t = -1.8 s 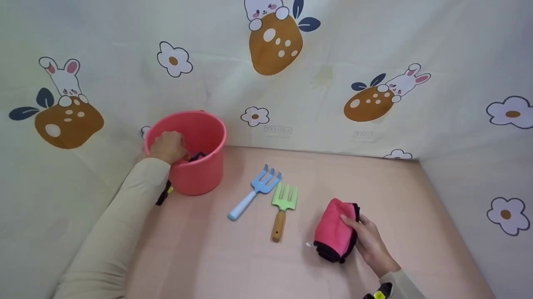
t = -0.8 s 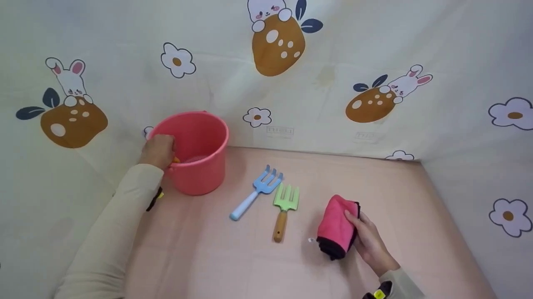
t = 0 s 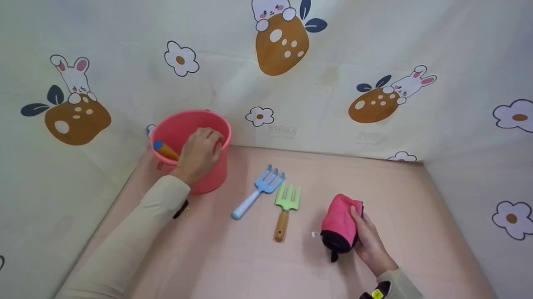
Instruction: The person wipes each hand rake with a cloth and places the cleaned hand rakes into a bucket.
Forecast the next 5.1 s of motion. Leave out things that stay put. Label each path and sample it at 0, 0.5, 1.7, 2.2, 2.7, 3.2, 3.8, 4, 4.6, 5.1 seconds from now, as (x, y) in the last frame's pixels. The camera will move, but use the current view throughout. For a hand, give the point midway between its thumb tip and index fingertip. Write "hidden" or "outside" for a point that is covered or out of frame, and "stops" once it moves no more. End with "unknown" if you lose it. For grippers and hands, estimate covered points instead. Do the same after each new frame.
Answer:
green hand rake with wooden handle: (286, 209) (286, 209) (285, 209) (284, 205) (289, 194) (294, 199) (298, 207) stops
pink cloth with black trim: (341, 223) (338, 222) (334, 224) (336, 225) (336, 224) (328, 224) (316, 231) (316, 233) (321, 228) (331, 219)
left hand: (220, 147) (264, 185) (283, 220) (281, 215) (287, 206) (290, 210) (295, 225) (295, 225) (294, 222) (296, 219)
right hand: (347, 207) (341, 209) (338, 210) (339, 211) (339, 207) (326, 204) (306, 210) (307, 212) (312, 207) (322, 196)

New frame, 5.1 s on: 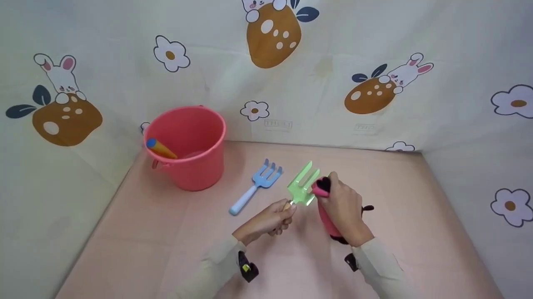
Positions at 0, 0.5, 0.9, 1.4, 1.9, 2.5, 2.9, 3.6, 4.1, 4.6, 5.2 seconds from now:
green hand rake with wooden handle: (294, 202) (295, 207) (292, 205) (296, 209) (298, 210) (295, 208) (291, 213) (290, 207) (294, 207) stops
pink cloth with black trim: (328, 212) (348, 201) (335, 214) (318, 230) (317, 228) (315, 222) (329, 211) (331, 213) (312, 227) (311, 226) (309, 218)
left hand: (294, 213) (291, 219) (292, 217) (295, 223) (294, 225) (289, 223) (287, 228) (284, 222) (288, 223) stops
right hand: (319, 189) (345, 179) (329, 193) (306, 210) (305, 208) (307, 200) (324, 190) (328, 191) (303, 207) (303, 204) (301, 195)

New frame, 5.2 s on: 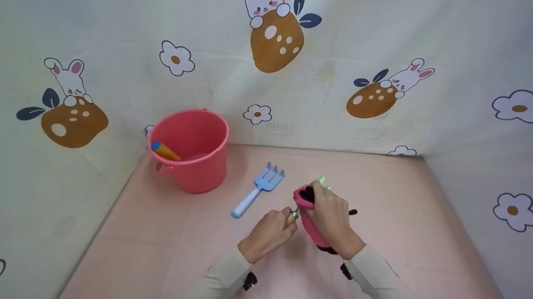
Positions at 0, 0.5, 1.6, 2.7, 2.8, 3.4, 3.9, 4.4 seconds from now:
pink cloth with black trim: (311, 221) (334, 206) (315, 227) (307, 216) (306, 215) (319, 207) (348, 198) (325, 220)
right hand: (303, 198) (331, 183) (302, 206) (301, 196) (300, 196) (318, 186) (347, 176) (320, 197)

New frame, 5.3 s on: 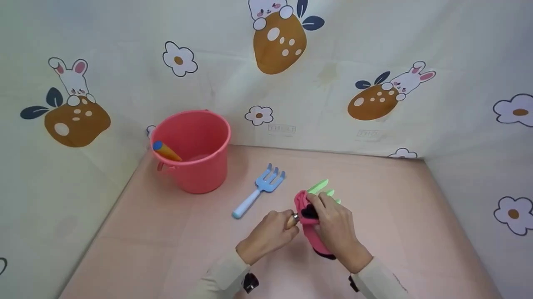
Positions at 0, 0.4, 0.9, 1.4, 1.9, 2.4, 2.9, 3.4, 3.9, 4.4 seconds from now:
pink cloth with black trim: (311, 225) (312, 225) (327, 219) (347, 214) (329, 221) (311, 230) (311, 227) (319, 220) (343, 215) (341, 227)
right hand: (306, 205) (306, 204) (321, 198) (344, 191) (325, 198) (302, 210) (303, 211) (314, 205) (342, 196) (335, 202)

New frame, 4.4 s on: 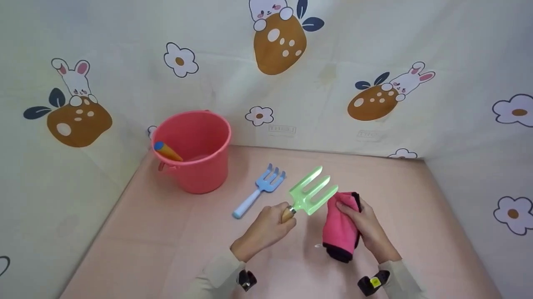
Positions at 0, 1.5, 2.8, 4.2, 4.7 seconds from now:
pink cloth with black trim: (341, 227) (318, 233) (348, 213) (319, 233) (330, 224)
right hand: (335, 202) (316, 207) (350, 194) (317, 208) (328, 201)

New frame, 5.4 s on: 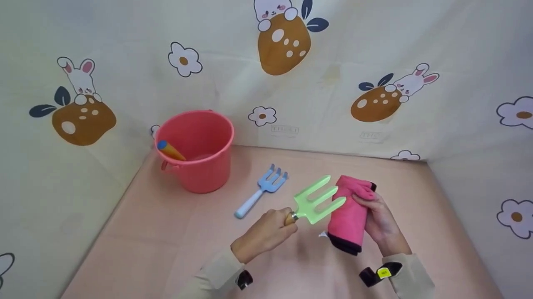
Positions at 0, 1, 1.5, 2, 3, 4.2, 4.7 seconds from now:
green hand rake with wooden handle: (299, 214) (312, 217) (312, 219) (311, 226) (308, 228) (305, 217) (308, 217)
pink cloth with black trim: (351, 214) hidden hidden (336, 214) (353, 208) hidden (322, 229)
left hand: (289, 229) (302, 232) (303, 235) (302, 240) (297, 242) (295, 232) (299, 232)

